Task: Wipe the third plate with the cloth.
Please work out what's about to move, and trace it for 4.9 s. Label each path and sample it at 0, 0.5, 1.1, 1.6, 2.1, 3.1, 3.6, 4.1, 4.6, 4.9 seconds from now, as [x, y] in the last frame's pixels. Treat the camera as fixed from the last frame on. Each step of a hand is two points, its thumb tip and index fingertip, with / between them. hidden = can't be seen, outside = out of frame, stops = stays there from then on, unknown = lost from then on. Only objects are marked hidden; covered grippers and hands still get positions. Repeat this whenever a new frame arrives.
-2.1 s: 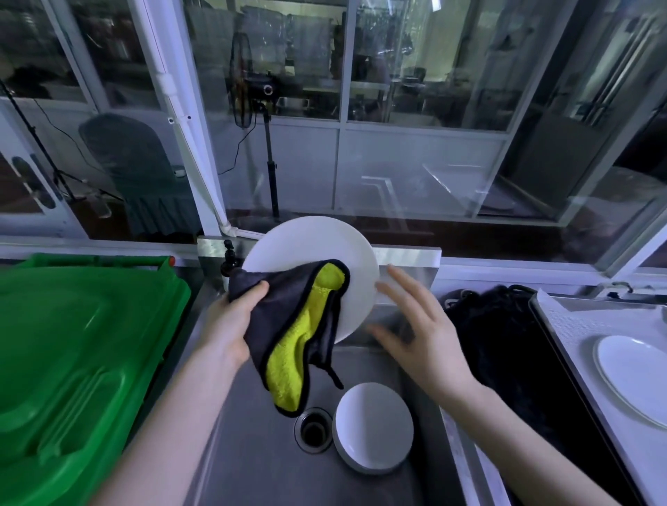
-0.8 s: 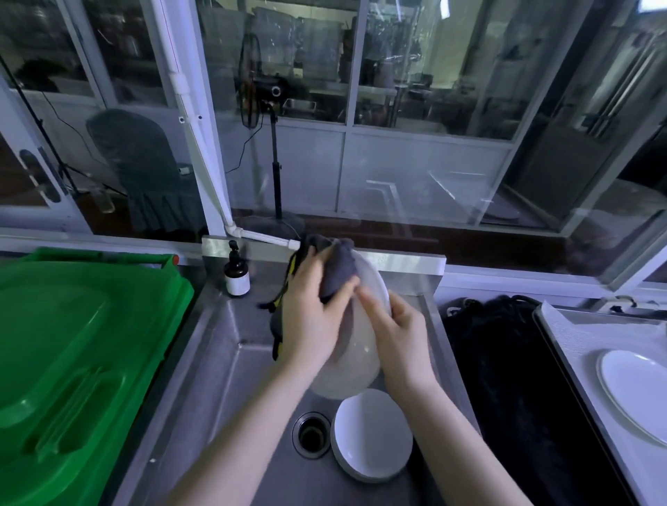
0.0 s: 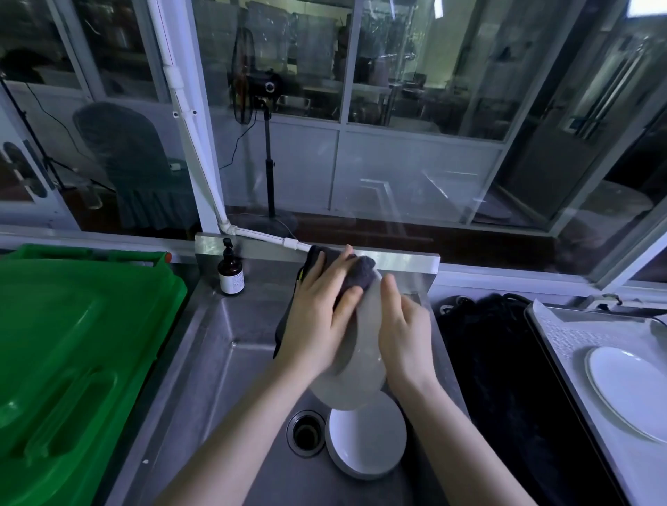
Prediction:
grey and yellow cloth: [325, 276] [329, 318] [317, 283] [322, 284] [323, 330] [327, 309] [327, 306] [337, 293] [319, 301] [314, 383]
white plate: [350, 336] [369, 308] [343, 357] [351, 348] [366, 313] [375, 317] [376, 318] [371, 330] [362, 344] [374, 328]
left hand: [357, 284]/[354, 253] [366, 379]/[381, 342] [330, 286]/[333, 259] [337, 296]/[343, 267] [377, 360]/[383, 329] [351, 326]/[353, 301] [343, 323]/[345, 295] [343, 304]/[342, 281] [364, 292]/[364, 270] [317, 305]/[318, 300]
right hand: [389, 275]/[372, 318] [426, 257]/[403, 290] [382, 284]/[364, 323] [398, 281]/[377, 308] [428, 288]/[404, 299] [432, 276]/[416, 310] [435, 275]/[413, 313] [424, 282]/[408, 313] [408, 292]/[388, 330] [405, 281]/[419, 330]

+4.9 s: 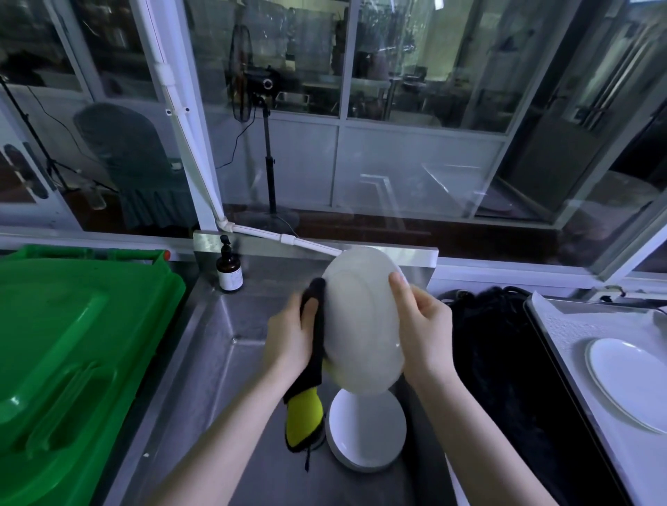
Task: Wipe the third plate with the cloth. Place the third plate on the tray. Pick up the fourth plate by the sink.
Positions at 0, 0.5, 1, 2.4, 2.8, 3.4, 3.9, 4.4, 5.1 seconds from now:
grey and yellow cloth: [307, 376] [307, 400] [358, 409] [608, 414] [600, 408] [592, 408] [561, 386] [356, 423] [311, 474]
white plate: [362, 319] [357, 320] [406, 337] outside [650, 387] [633, 386] [636, 380] stops
left hand: [309, 299]/[312, 294] [322, 305]/[319, 312] [364, 326]/[363, 321] [634, 387]/[623, 371] [612, 381]/[603, 367] [603, 378]/[591, 365] [562, 346]/[557, 337] [369, 372]/[360, 361] [330, 425]/[321, 415]
right hand: [394, 273]/[409, 322] [344, 359]/[339, 335] [469, 350]/[464, 335] outside outside outside [652, 380]/[645, 362] [453, 398]/[448, 377] [389, 424]/[397, 399]

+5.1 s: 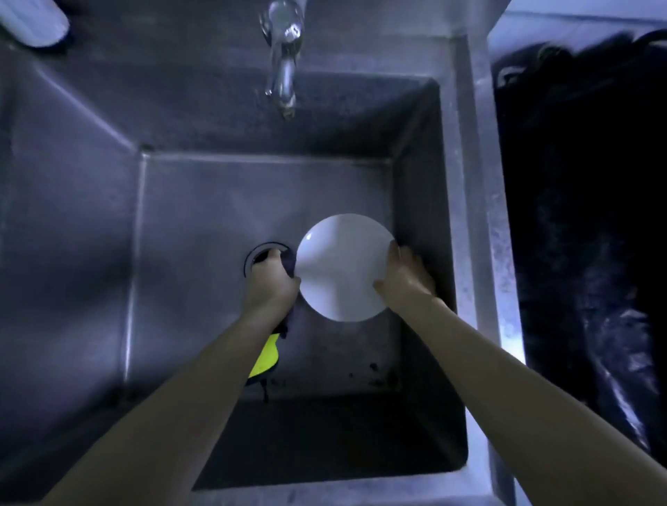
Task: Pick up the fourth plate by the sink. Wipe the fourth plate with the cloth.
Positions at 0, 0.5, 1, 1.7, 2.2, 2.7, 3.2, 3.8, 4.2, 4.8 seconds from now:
grey and yellow cloth: [269, 336] [280, 323] [226, 352] hidden outside hidden hidden hidden hidden hidden
white plate: [346, 267] [345, 268] [320, 265] [138, 290] [62, 228] outside hidden hidden hidden hidden
left hand: [295, 277]/[283, 264] [296, 281]/[290, 276] [245, 282]/[229, 282] unknown
right hand: [380, 276]/[396, 241] [377, 271]/[395, 246] [385, 229]/[376, 232] [291, 215]/[224, 232] [234, 202]/[148, 220] unknown

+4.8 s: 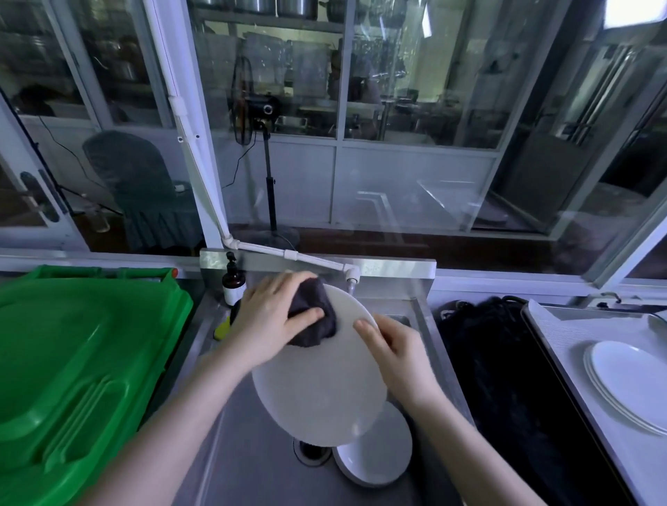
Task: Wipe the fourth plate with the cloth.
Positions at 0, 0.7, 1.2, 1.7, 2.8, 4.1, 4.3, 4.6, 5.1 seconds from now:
grey and yellow cloth: [297, 311] [285, 353] [285, 337] [301, 323] [283, 344] stops
white plate: [319, 365] [341, 325] [348, 339] [349, 348] [345, 345] [350, 325] [347, 352] [347, 349] [345, 343]
left hand: [319, 307]/[310, 280] [286, 302]/[294, 301] [302, 292]/[306, 297] [324, 294]/[313, 295] [298, 292]/[301, 296] [292, 286]/[289, 293] [308, 301]/[302, 308] [300, 292]/[292, 300] [297, 298]/[283, 309]
right hand: [357, 321]/[368, 351] [383, 278]/[387, 297] [377, 282]/[385, 309] [362, 286]/[374, 302] [375, 287]/[408, 313] [384, 267]/[394, 304] [371, 292]/[403, 319] [372, 285]/[405, 315] [363, 286]/[368, 292]

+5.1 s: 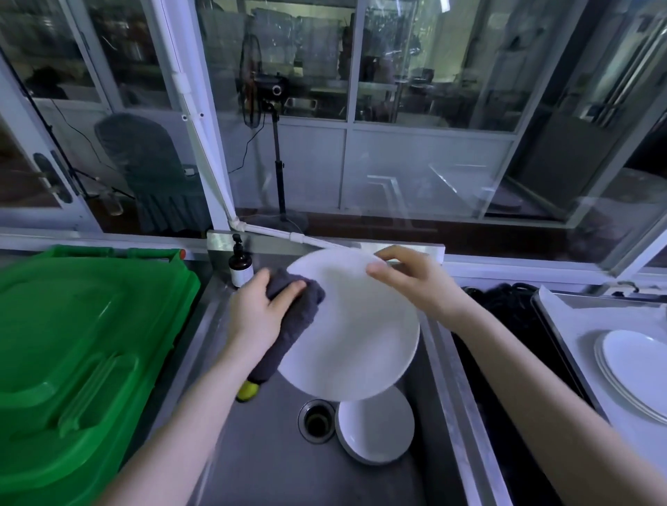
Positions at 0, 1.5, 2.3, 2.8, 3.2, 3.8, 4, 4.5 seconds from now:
grey and yellow cloth: [283, 328] [286, 345] [307, 363] [267, 351] [275, 307] [344, 290] [341, 300] [342, 311]
white plate: [346, 323] [339, 310] [333, 300] [330, 302] [347, 316] [356, 324] [355, 321] [356, 312]
left hand: [298, 278]/[284, 289] [281, 281]/[280, 295] [279, 301]/[286, 322] [280, 278]/[280, 289] [228, 274]/[226, 274] [354, 284]/[347, 247] [367, 307]/[367, 265] [377, 336]/[387, 286]
right hand: [365, 267]/[370, 273] [388, 266]/[384, 293] [391, 287]/[370, 295] [349, 329]/[327, 319] [351, 302]/[382, 334] [387, 276]/[357, 305] [390, 273]/[363, 304] [395, 277]/[366, 287]

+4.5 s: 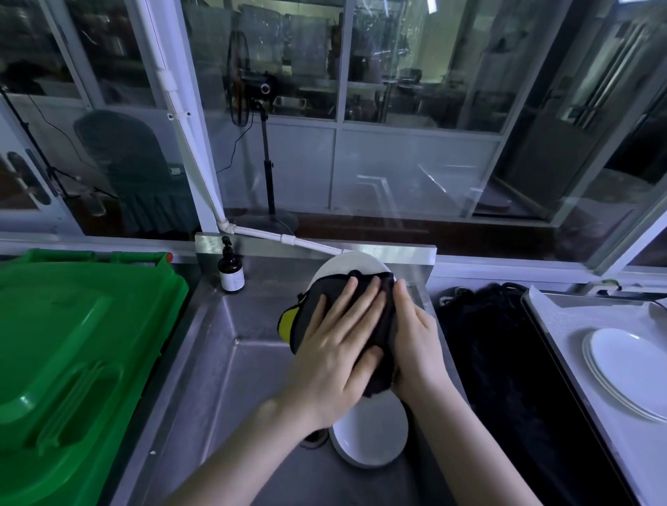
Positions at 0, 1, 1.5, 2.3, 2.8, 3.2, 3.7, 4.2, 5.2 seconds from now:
grey and yellow cloth: [339, 318] [307, 306] [313, 344] [328, 349] [331, 376] [320, 356] [340, 316] [428, 339] [505, 405]
white plate: [352, 318] [357, 319] [369, 278] [340, 299] [363, 301] [365, 305] [389, 303] [470, 306] [598, 347]
left hand: [375, 342]/[384, 291] [319, 298]/[321, 255] [364, 367]/[367, 314] [374, 300]/[391, 259] [331, 288]/[325, 246] [351, 284]/[352, 240] [400, 302]/[402, 254] [476, 329]/[487, 293] [538, 310]/[535, 317]
right hand: [392, 282]/[362, 292] [409, 269]/[380, 290] [442, 246]/[419, 257] [398, 263]/[367, 267] [417, 257]/[384, 286] [411, 264]/[381, 288] [443, 266]/[405, 279] [546, 281]/[502, 282] [573, 384]/[565, 344]

